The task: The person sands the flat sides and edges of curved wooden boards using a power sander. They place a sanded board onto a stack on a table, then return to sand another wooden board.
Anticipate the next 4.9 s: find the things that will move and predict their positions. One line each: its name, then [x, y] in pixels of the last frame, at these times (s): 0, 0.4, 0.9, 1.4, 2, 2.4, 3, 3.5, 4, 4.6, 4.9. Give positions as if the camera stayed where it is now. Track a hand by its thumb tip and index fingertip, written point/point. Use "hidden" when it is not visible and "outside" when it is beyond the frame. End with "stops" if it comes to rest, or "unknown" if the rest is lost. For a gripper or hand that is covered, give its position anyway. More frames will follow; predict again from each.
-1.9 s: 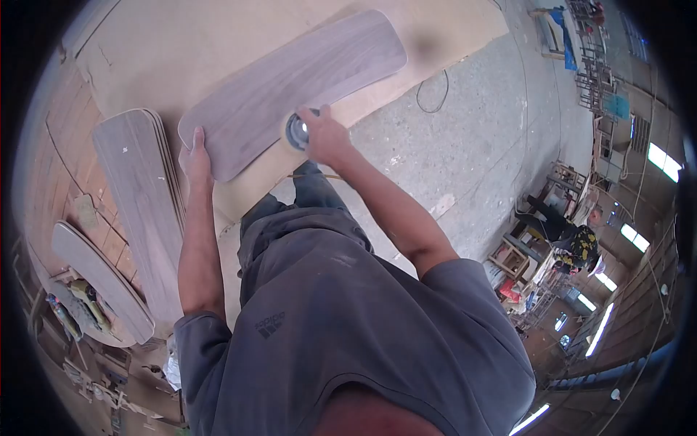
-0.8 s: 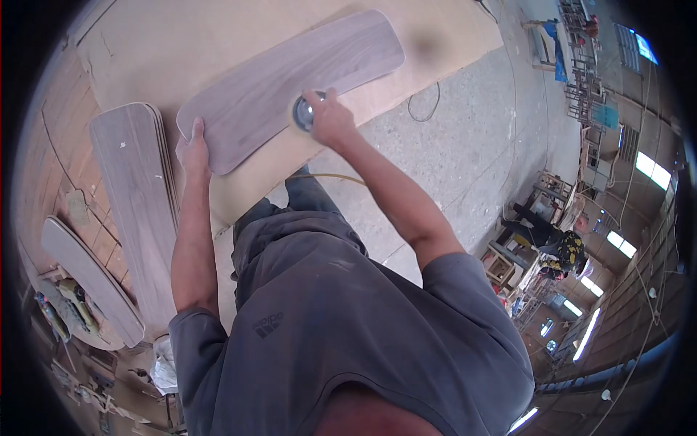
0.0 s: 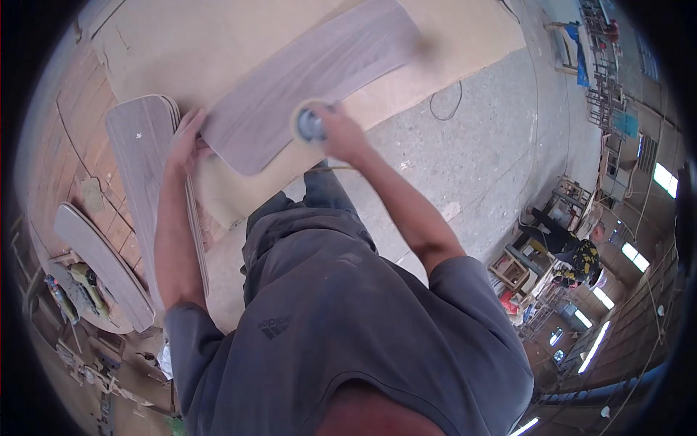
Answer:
curved wooden board: [303, 82] [330, 78] [344, 65] [344, 65] [358, 82] [356, 66] [290, 67] [269, 133] [272, 122] [280, 115] [276, 103]
orbital power sander with air hose: [313, 123] [350, 141] [351, 198] [390, 142] [387, 185] [395, 172] [352, 116] [160, 110] [197, 74] [214, 61] [345, 44]
left hand: [203, 110]/[210, 111] [259, 118]/[260, 109] [291, 130]/[293, 131] [290, 115]/[290, 116] [334, 138]/[342, 139] [303, 120]/[305, 122] [196, 122]/[192, 113] [180, 167]/[164, 167] [184, 166]/[169, 164] [184, 161]/[172, 157] [174, 148]/[168, 142]
right hand: [316, 139]/[312, 106] [347, 155]/[364, 122] [345, 216]/[366, 184] [390, 150]/[400, 126] [373, 198]/[406, 179] [388, 181]/[416, 165] [346, 137]/[373, 77] [160, 125]/[147, 52] [196, 86]/[188, 30] [213, 74]/[202, 23] [337, 46]/[346, 17]

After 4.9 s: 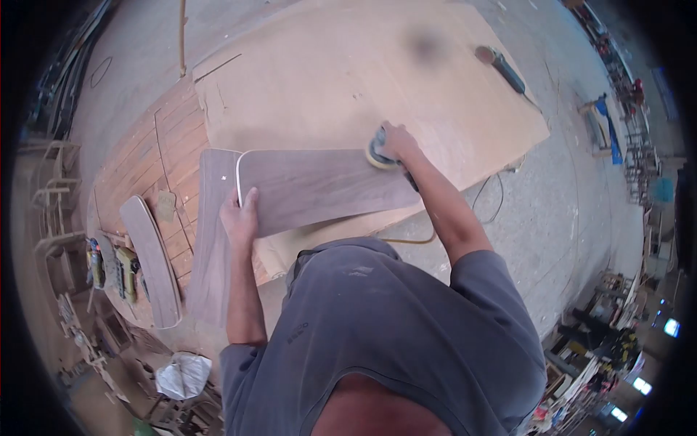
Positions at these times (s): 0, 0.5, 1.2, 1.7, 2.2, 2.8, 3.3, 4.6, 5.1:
curved wooden board: [327, 183] [330, 174] [334, 180] [364, 172] [372, 165] [362, 172] [381, 169] [391, 164] [402, 174]
orbital power sander with air hose: [383, 147] [306, 129] [287, 149] [308, 210] [449, 175] [383, 140] [462, 164] [467, 257] [453, 222]
left hand: [255, 192]/[251, 187] [268, 200]/[259, 188] [242, 187]/[264, 180] [284, 151]/[280, 143] [288, 142]/[284, 143] [296, 140]/[292, 135] [305, 141]/[303, 134] [333, 132]/[319, 134] [361, 177]/[366, 161]
right hand: [377, 149]/[385, 126] [297, 129]/[307, 108] [288, 154]/[282, 125] [320, 232]/[308, 202] [446, 183]/[457, 165] [385, 148]/[386, 130] [461, 162]/[474, 153] [460, 257]/[480, 256] [446, 228]/[467, 216]

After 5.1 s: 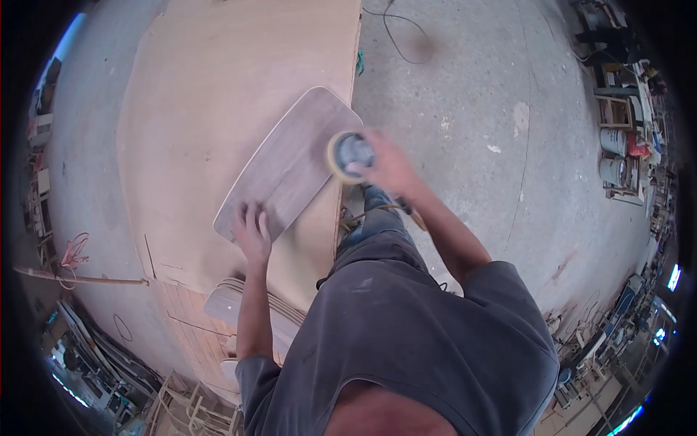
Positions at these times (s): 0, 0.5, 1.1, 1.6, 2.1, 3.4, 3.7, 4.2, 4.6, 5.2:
curved wooden board: [285, 166] [289, 155] [289, 155] [303, 148] [307, 143] [309, 145] [302, 150] [319, 143] [309, 146] [312, 146]
orbital power sander with air hose: [352, 156] [313, 92] [325, 108] [380, 144] [383, 131] [353, 86] [339, 89] [399, 130] [365, 106] [361, 94]
left hand: [265, 215]/[253, 202] [267, 171]/[247, 158] [266, 171]/[246, 158] [283, 122]/[271, 136] [288, 119]/[273, 139] [310, 156]/[288, 158] [311, 154]/[286, 157] [313, 126]/[288, 126] [270, 129]/[263, 142] [266, 125]/[260, 140]
right hand: [353, 170]/[357, 133] [313, 102]/[316, 75] [326, 118]/[332, 90] [379, 161]/[384, 133] [384, 140]/[388, 116] [354, 95]/[358, 67] [333, 114]/[332, 79] [397, 142]/[408, 114] [363, 118]/[367, 91] [360, 104]/[368, 80]

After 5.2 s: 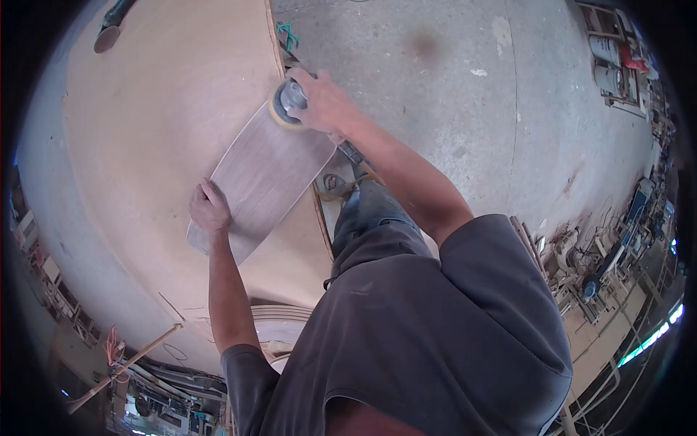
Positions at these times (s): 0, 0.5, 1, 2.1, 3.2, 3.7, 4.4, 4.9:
curved wooden board: [265, 174] [262, 176] [256, 189] [244, 196] [234, 212] [236, 212] [240, 209] [249, 197]
orbital power sander with air hose: [292, 101] [330, 132] [249, 113] [269, 104] [245, 208] [291, 169] [288, 151] [320, 153]
left hand: [205, 180]/[209, 193] [209, 185]/[213, 197] [205, 183]/[211, 190] [194, 211]/[196, 210] [194, 212]/[196, 209] [196, 211]/[196, 209] [196, 211]/[196, 211] [198, 206]/[198, 207]
right hand: [295, 116]/[296, 78] [331, 149]/[339, 111] [249, 126]/[244, 90] [263, 109]/[277, 68] [254, 218]/[234, 189] [290, 178]/[293, 142] [287, 161]/[293, 121] [318, 162]/[324, 122]

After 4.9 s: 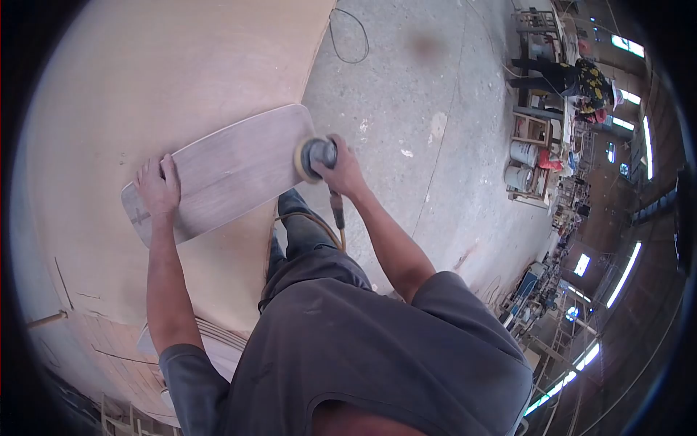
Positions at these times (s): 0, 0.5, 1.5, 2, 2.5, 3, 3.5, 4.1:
curved wooden board: [223, 174] [228, 171] [237, 177] [212, 165] [207, 182] [199, 209] [194, 222] [194, 217]
orbital power sander with air hose: [317, 158] [306, 134] [377, 156] [259, 152] [213, 132] [151, 170] [149, 199] [213, 193]
left hand: [168, 157]/[162, 161] [169, 157]/[164, 163] [172, 154]/[165, 181] [187, 231]/[167, 238] [182, 236]/[164, 240] [180, 240]/[163, 244] stops
right hand: [314, 165]/[331, 135] [305, 145]/[323, 114] [370, 161]/[396, 143] [264, 172]/[256, 128] [217, 144]/[208, 104] [156, 177]/[134, 145] [157, 207]/[131, 181] [220, 202]/[198, 168]

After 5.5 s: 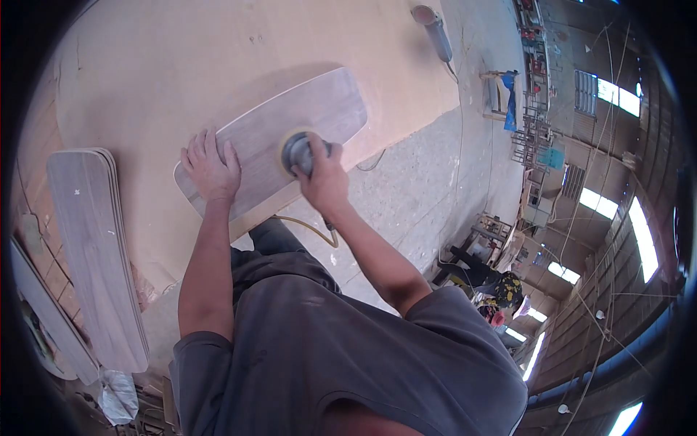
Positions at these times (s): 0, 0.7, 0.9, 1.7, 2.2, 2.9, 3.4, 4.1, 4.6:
curved wooden board: [272, 142] [277, 139] [281, 136] [303, 129] [300, 128] [301, 126] [301, 121] [310, 123] [308, 126]
orbital power sander with air hose: [301, 154] [350, 118] [346, 75] [367, 93] [359, 78] [368, 95] [331, 150] [403, 213] [410, 197]
left hand: [228, 143]/[211, 127] [228, 144]/[211, 127] [228, 143]/[212, 126] [237, 139]/[220, 124] [240, 139]/[221, 125] [239, 138]/[220, 123] [246, 140]/[222, 128] [320, 83]/[282, 76] [278, 150]/[282, 152]
right hand: [298, 166]/[318, 129] [344, 122]/[372, 104] [342, 76]/[369, 60] [363, 97]/[378, 80] [357, 82]/[367, 62] [367, 102]/[374, 80] [327, 170]/[321, 147] [400, 213]/[416, 204] [405, 205]/[419, 190]

